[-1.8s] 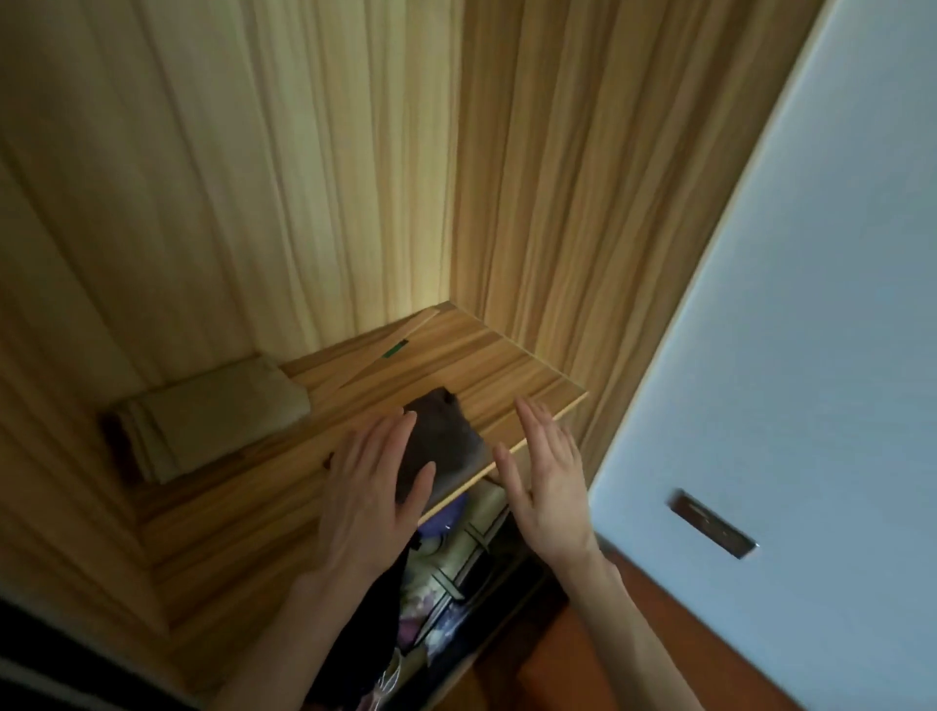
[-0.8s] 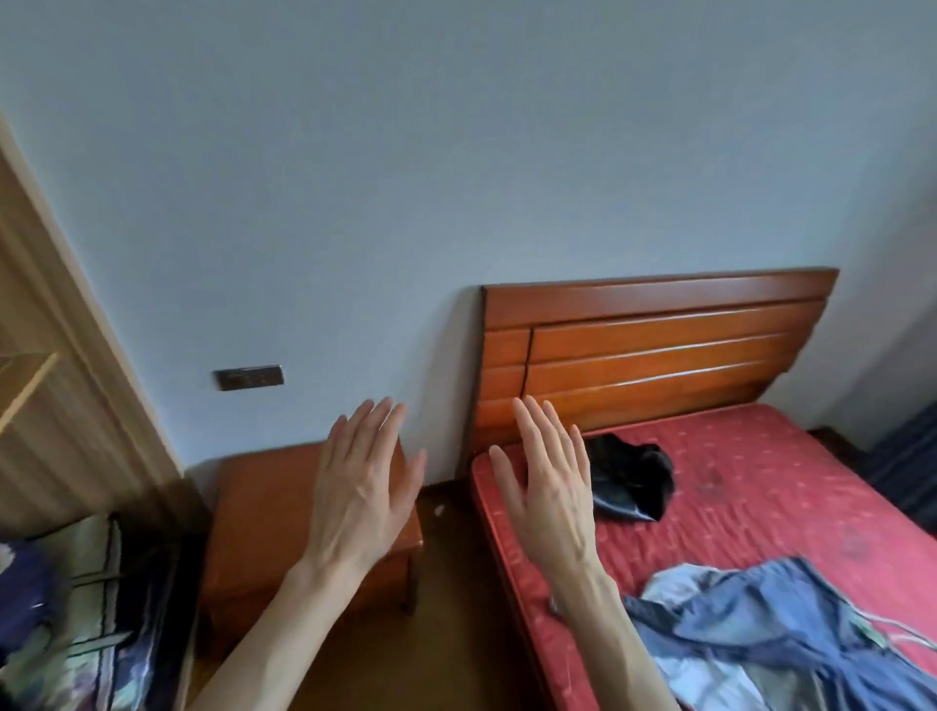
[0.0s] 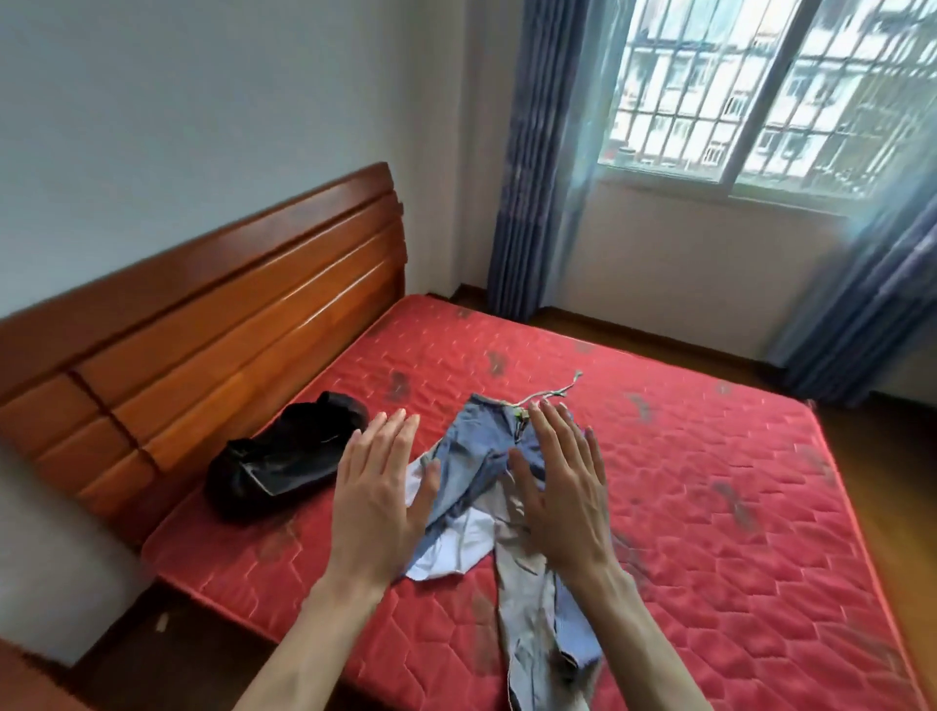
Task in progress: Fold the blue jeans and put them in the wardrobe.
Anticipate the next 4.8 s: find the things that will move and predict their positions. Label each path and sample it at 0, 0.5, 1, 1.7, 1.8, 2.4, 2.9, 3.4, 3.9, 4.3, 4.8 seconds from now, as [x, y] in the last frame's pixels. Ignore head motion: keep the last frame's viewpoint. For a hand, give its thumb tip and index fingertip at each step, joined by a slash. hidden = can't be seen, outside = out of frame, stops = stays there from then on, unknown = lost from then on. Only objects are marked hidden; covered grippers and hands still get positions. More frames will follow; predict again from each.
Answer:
blue jeans: [490, 454] [490, 454] [490, 454] [490, 454] [490, 454] [513, 444] [527, 394] [556, 387] [739, 387] outside outside
left hand: [432, 462]/[412, 420] [472, 356]/[465, 338] [486, 357]/[483, 350] [472, 417]/[469, 413] [468, 420]/[464, 412] [481, 409]/[482, 409] [495, 363]/[496, 373] [526, 328]/[536, 325] [681, 309]/[681, 314] [876, 207]/[871, 218] outside
right hand: [518, 450]/[535, 405] [539, 357]/[557, 338] [551, 359]/[567, 349] [553, 426]/[564, 422] [555, 433]/[567, 429] [555, 419]/[555, 421] [588, 376]/[578, 368] [634, 346]/[635, 354] [849, 347]/[854, 355] outside outside

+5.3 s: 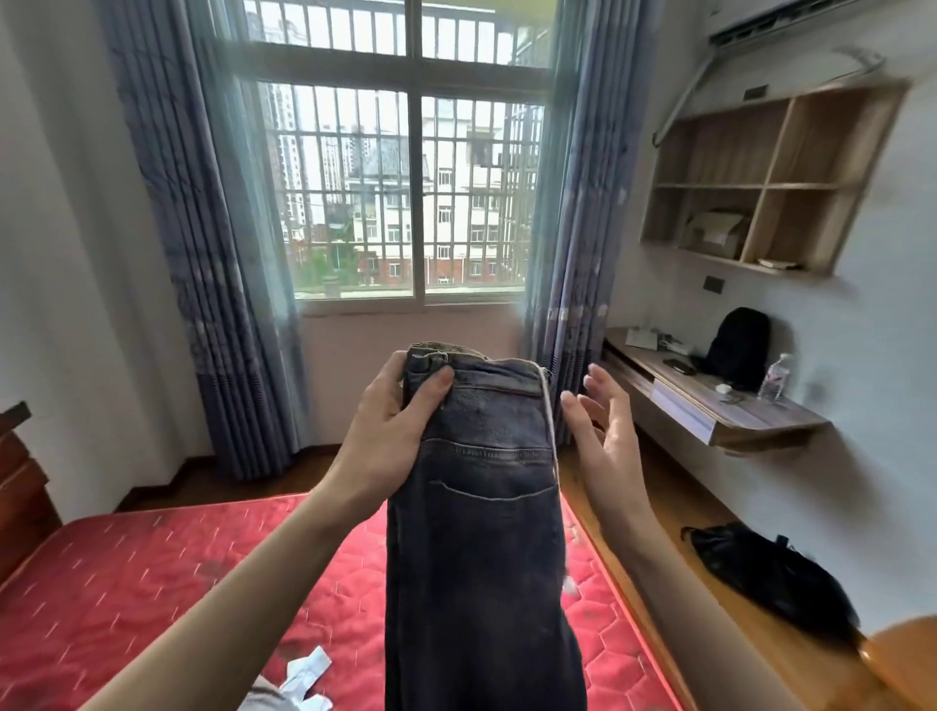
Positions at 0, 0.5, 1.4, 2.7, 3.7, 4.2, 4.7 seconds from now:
blue jeans: [480, 542] [441, 568] [459, 496] outside outside outside outside
left hand: [445, 374]/[451, 369] [412, 364]/[425, 382] [430, 378]/[414, 372] outside outside outside outside
right hand: [565, 396]/[581, 364] [511, 410]/[508, 410] [482, 386]/[474, 377] outside outside outside outside

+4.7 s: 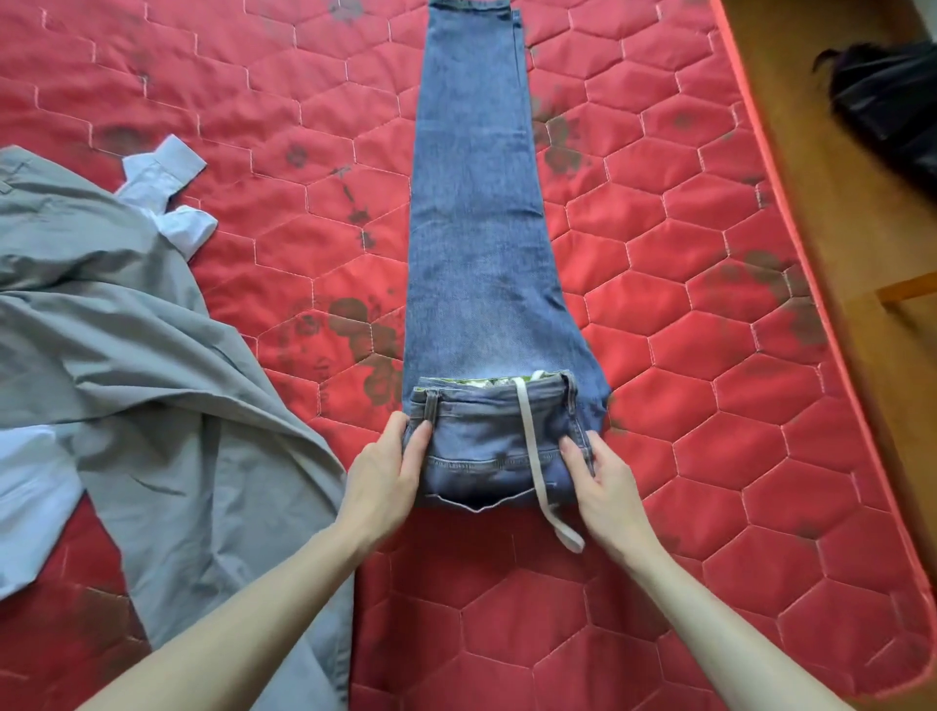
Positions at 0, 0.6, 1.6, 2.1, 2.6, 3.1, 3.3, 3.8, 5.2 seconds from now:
blue jeans: [490, 323] [486, 308] [487, 303] [491, 329] [485, 329] [482, 330] [480, 324] [480, 324] [481, 341]
left hand: [426, 425]/[413, 444] [456, 413]/[441, 374] [399, 418]/[447, 384] [414, 467]/[453, 411] [401, 372]/[434, 388] [427, 367]/[405, 380] [429, 379]/[401, 332] [464, 453]/[450, 354] [427, 326]/[408, 343]
right hand: [563, 435]/[571, 463] [570, 398]/[583, 387] [619, 420]/[557, 388] [590, 443]/[558, 404] [560, 380]/[558, 373] [574, 331]/[587, 324] [547, 366]/[556, 317] [520, 417]/[543, 337] [548, 319]/[560, 320]

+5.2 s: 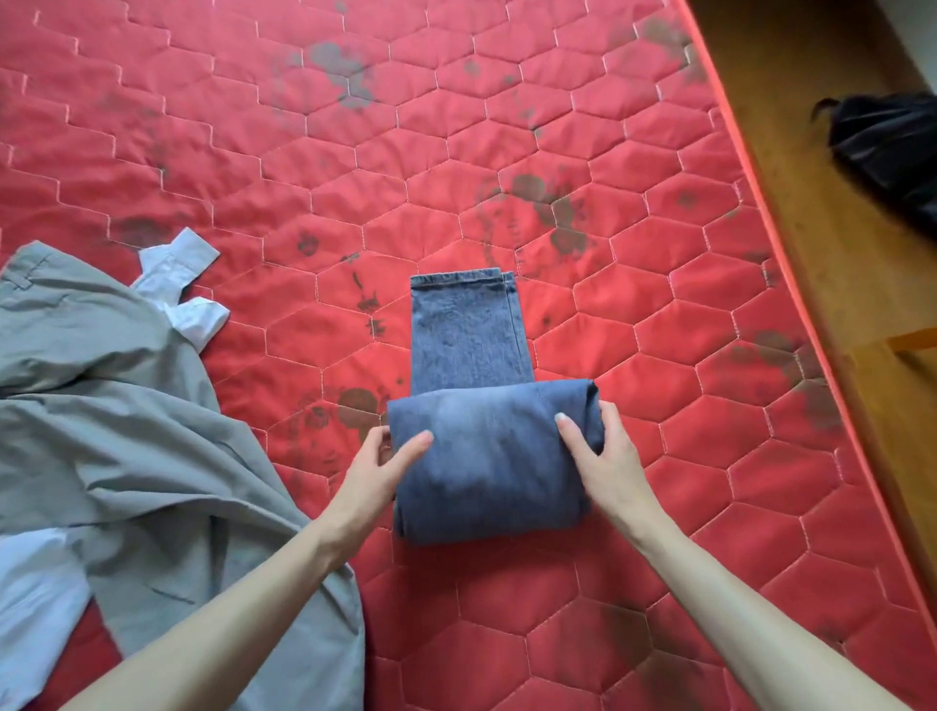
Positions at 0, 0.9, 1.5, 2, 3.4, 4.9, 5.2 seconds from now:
blue jeans: [490, 440] [488, 435] [503, 457] [474, 427] hidden hidden hidden
left hand: [437, 436]/[418, 441] [426, 539]/[468, 452] [425, 511]/[455, 444] [429, 411]/[396, 417] unknown
right hand: [559, 421]/[570, 420] [524, 535]/[526, 429] [563, 497]/[577, 446] [515, 366]/[537, 368] unknown

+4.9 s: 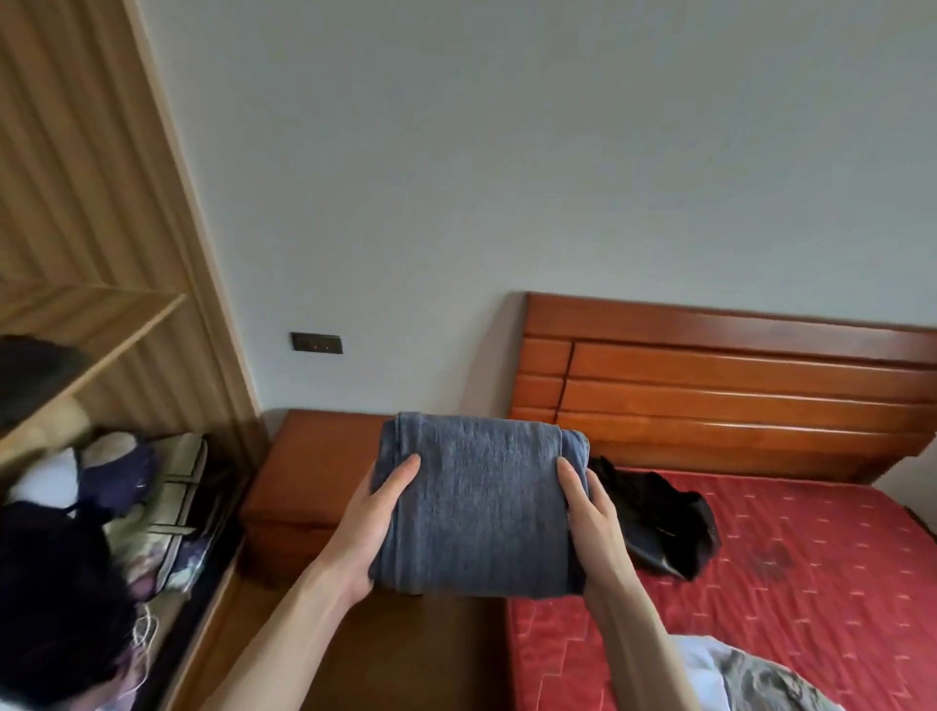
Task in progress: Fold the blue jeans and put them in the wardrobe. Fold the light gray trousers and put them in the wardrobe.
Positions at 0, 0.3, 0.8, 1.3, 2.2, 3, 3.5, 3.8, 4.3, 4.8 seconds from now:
blue jeans: [483, 506] [383, 430] [266, 364] [105, 361] outside outside outside stops
left hand: [419, 458]/[418, 446] [326, 391]/[320, 393] [196, 340]/[185, 349] [12, 346]/[5, 368] outside outside outside outside outside outside
right hand: [557, 464]/[543, 467] [440, 383]/[432, 387] [293, 312]/[299, 317] [124, 302]/[131, 298] outside outside/[9, 316] [1, 345]/outside outside outside outside

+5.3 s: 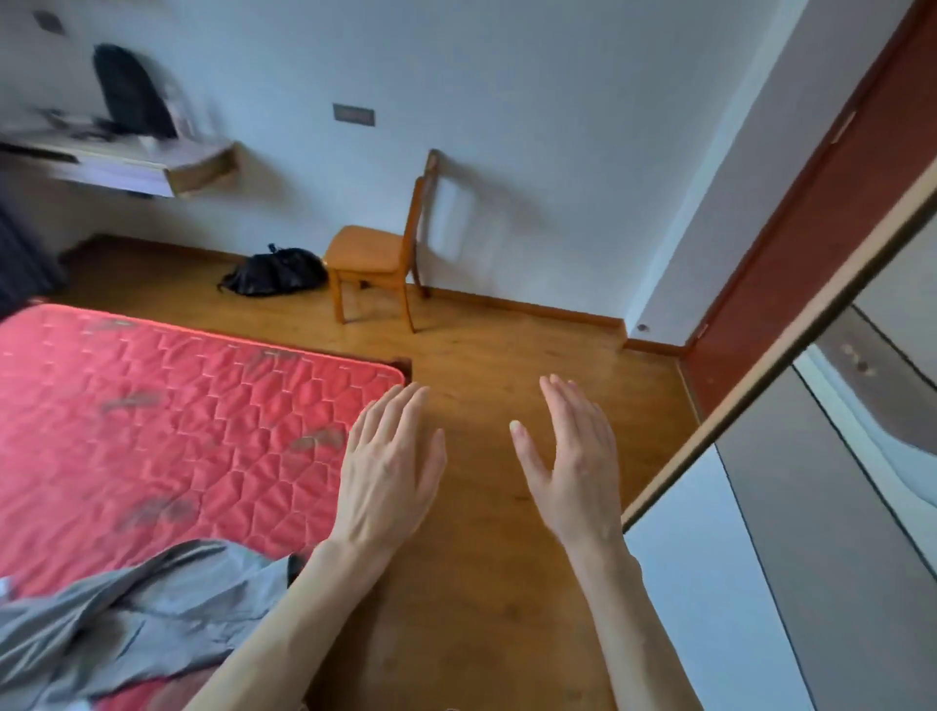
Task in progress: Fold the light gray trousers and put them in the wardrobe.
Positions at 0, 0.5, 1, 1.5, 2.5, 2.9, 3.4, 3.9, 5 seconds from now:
light gray trousers: [139, 616] [139, 616] [139, 616] [139, 616] [139, 616] [139, 616] outside outside outside
left hand: [437, 431]/[424, 390] [170, 465]/[135, 442] outside outside outside outside outside outside outside
right hand: [515, 423]/[544, 379] [287, 388]/[296, 344] [43, 450]/[33, 398] outside outside outside outside outside outside

